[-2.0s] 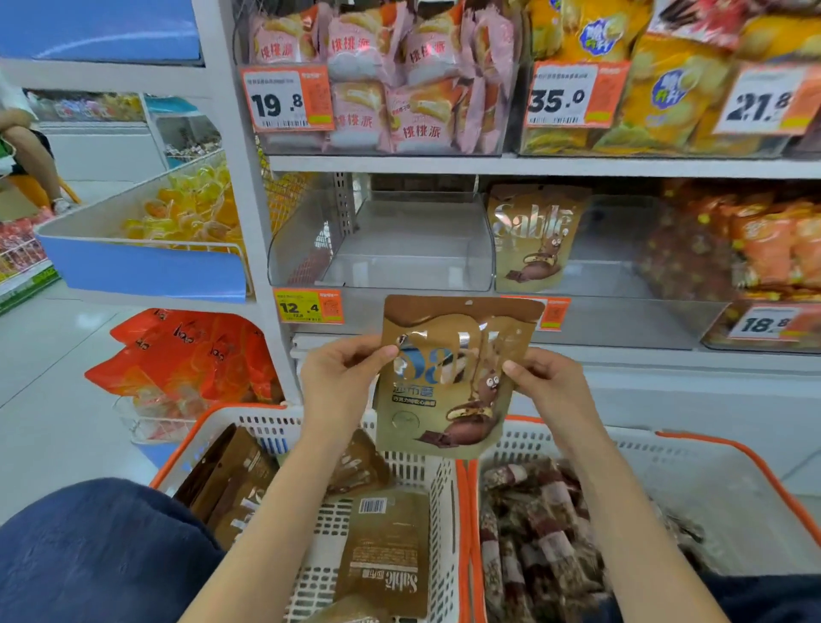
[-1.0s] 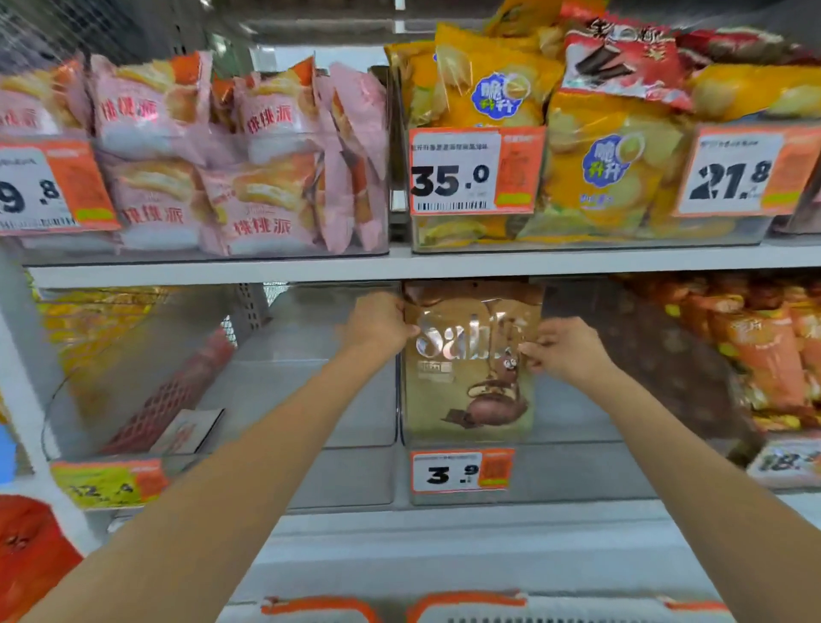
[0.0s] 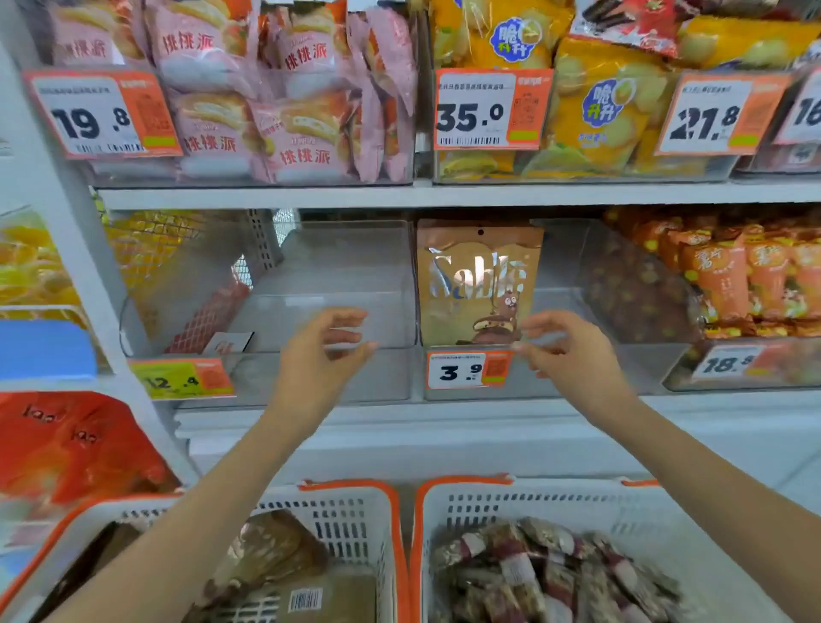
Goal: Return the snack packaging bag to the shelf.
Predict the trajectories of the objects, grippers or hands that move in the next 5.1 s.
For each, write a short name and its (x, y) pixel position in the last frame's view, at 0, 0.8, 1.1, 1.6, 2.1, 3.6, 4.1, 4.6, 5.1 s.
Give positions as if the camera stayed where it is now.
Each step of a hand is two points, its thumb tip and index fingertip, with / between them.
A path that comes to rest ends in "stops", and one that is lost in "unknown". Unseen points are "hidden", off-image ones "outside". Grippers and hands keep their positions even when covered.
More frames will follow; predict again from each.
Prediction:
pair of brown Sablé snack pouches: outside outside outside outside outside (514, 252) (495, 261) (494, 309) (493, 318)
left hand: (372, 344)/(367, 319) outside outside outside outside/(197, 614) (440, 225)/(441, 230) (425, 243)/(418, 250) (437, 299)/(440, 283) (421, 268)/(425, 261)
right hand: (511, 346)/(519, 328) outside outside outside (308, 557)/(287, 576) (587, 197)/(581, 199) (554, 220)/(546, 225) (544, 297)/(544, 300) (553, 333)/(541, 327)

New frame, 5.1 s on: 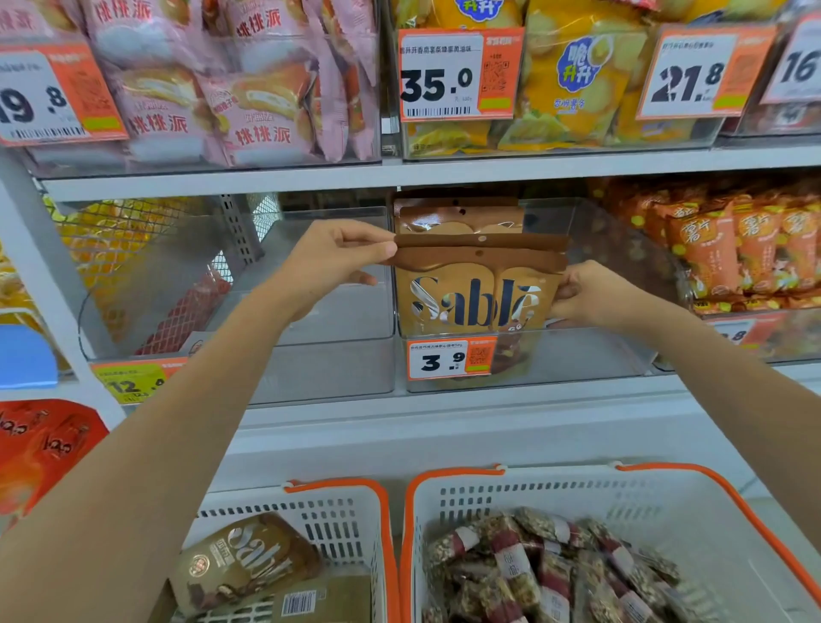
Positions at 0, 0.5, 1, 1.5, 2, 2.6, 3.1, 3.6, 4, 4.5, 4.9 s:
pair of brown Sablé snack pouches: hidden hidden hidden outside outside outside outside outside outside (495, 489) (693, 221)
left hand: (395, 251)/(399, 243) (390, 241)/(391, 247) (334, 332)/(342, 327) outside outside outside outside outside/(243, 617) (288, 575)/(290, 582) (394, 446)/(394, 460) (590, 199)/(568, 224)
right hand: (538, 315)/(526, 309) (541, 300)/(541, 308) (595, 314)/(585, 308) outside outside outside/(210, 607) (155, 607)/(145, 586) (394, 542)/(391, 551) (455, 601)/(448, 548) (589, 438)/(585, 435) (794, 187)/(792, 183)

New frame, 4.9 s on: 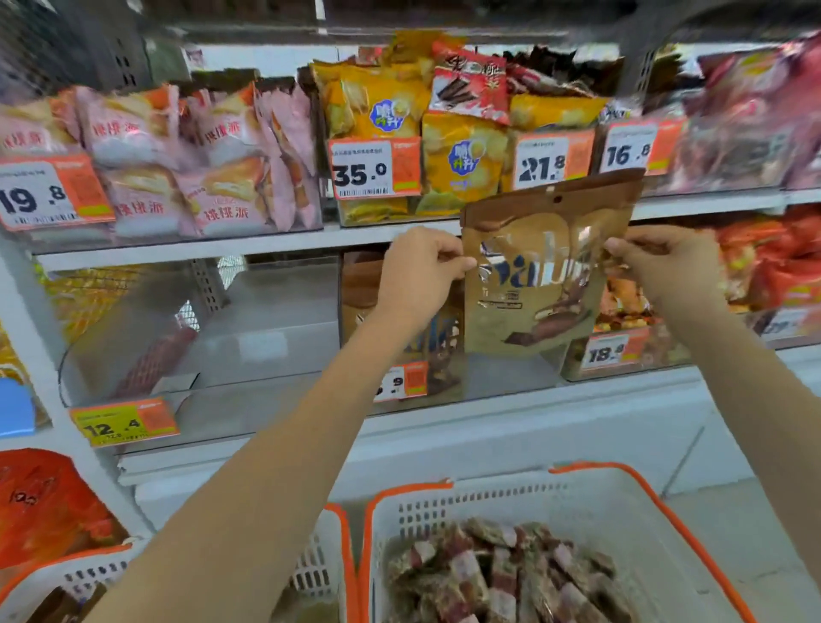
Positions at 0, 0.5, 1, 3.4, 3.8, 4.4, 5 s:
pair of brown Sablé snack pouches: (541, 267) (505, 284) (495, 305) (479, 281) stops
pair of brown Sablé snack pouches: (201, 598) (201, 598) (201, 598) (201, 598) (201, 598) (201, 598) (179, 607)
left hand: (471, 254)/(459, 272) (458, 264)/(448, 276) (455, 284)/(446, 279) (431, 245)/(416, 244) (355, 386)/(363, 381) outside outside
right hand: (609, 240)/(606, 238) (556, 272)/(563, 270) (520, 258)/(523, 244) (516, 258)/(510, 239) (416, 382)/(420, 371) outside (224, 564)/(225, 565)

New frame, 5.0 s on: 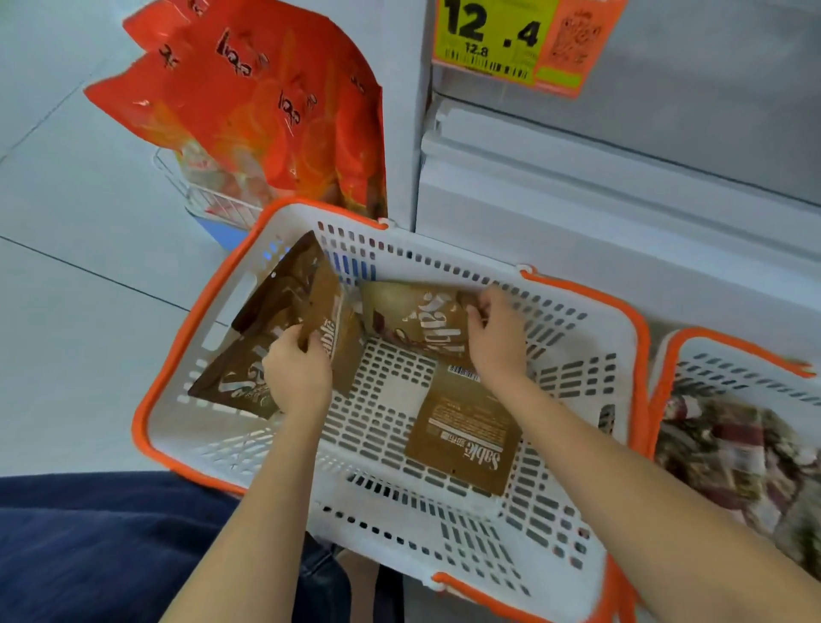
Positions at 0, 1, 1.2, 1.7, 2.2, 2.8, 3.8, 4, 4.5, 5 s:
pair of brown Sablé snack pouches: (421, 319) (445, 407) (463, 421) (534, 390) (815, 244) outside outside outside outside outside
left hand: (307, 328)/(307, 325) (459, 453)/(486, 422) (460, 454)/(502, 413) (567, 396)/(565, 396) unknown
right hand: (472, 303)/(471, 304) (474, 447)/(463, 418) (513, 427)/(499, 422) (691, 382)/(626, 356) unknown

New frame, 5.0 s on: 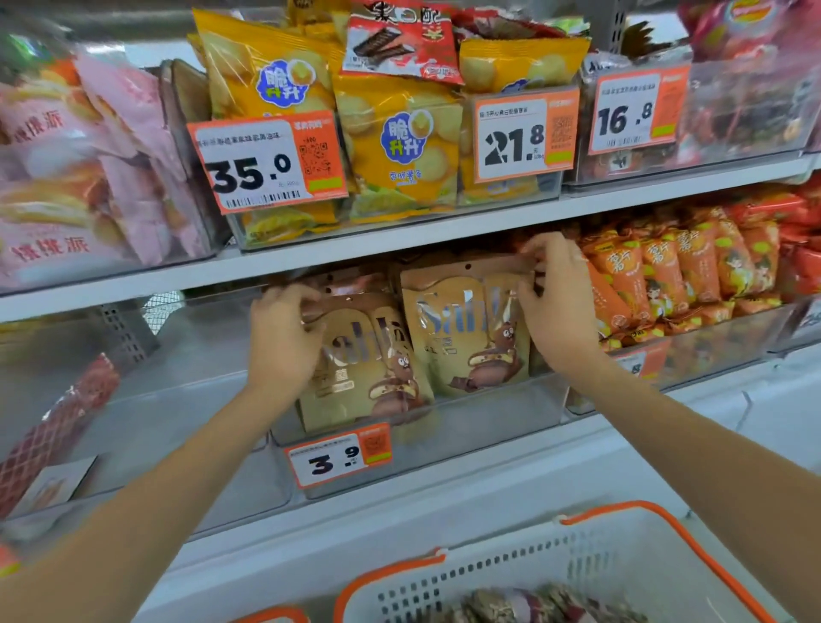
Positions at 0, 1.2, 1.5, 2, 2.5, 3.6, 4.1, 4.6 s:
pair of brown Sablé snack pouches: (359, 364) (345, 360) (319, 376) stops
pair of brown Sablé snack pouches: (468, 326) (479, 298) stops
pair of brown Sablé snack pouches: outside outside outside outside outside outside outside (391, 518)
left hand: (317, 325)/(316, 298) (291, 358)/(255, 341) (218, 439)/(184, 422) outside outside outside outside (280, 492)/(230, 541)
right hand: (525, 279)/(524, 253) (429, 387)/(428, 369) (426, 353)/(429, 335) outside outside outside outside (492, 380)/(471, 398)

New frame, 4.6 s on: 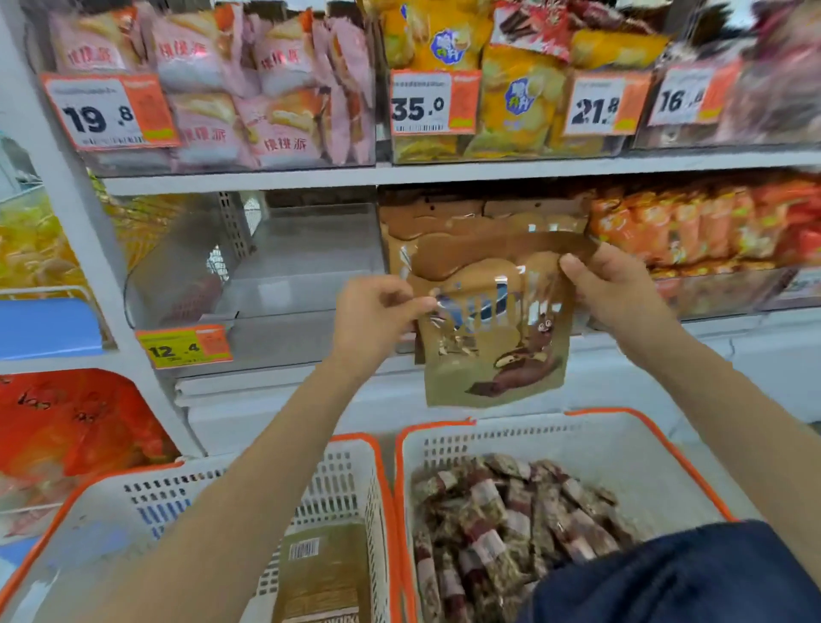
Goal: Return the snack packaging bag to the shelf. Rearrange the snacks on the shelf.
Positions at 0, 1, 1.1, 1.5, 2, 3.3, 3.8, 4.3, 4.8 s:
pair of brown Sablé snack pouches: (498, 319) (526, 266) (539, 265) (538, 272) (536, 280) stops
brown Sablé snack pouch: (323, 574) (323, 574) (323, 574) (323, 574) (323, 574) (266, 469) (435, 251) (456, 252) (442, 271)
left hand: (430, 303)/(412, 316) (480, 264)/(471, 263) (490, 250)/(479, 253) (491, 267)/(480, 274) (309, 512)/(305, 493) (177, 458)/(197, 442) (366, 280)/(358, 297) (414, 260)/(411, 259) (399, 266)/(388, 254)
right hand: (564, 255)/(553, 260) (589, 229)/(589, 224) (609, 225)/(591, 219) (618, 233)/(585, 213) (375, 489)/(350, 483) (298, 428)/(292, 425) (479, 182)/(471, 176) (482, 202)/(481, 201) (477, 235)/(475, 214)

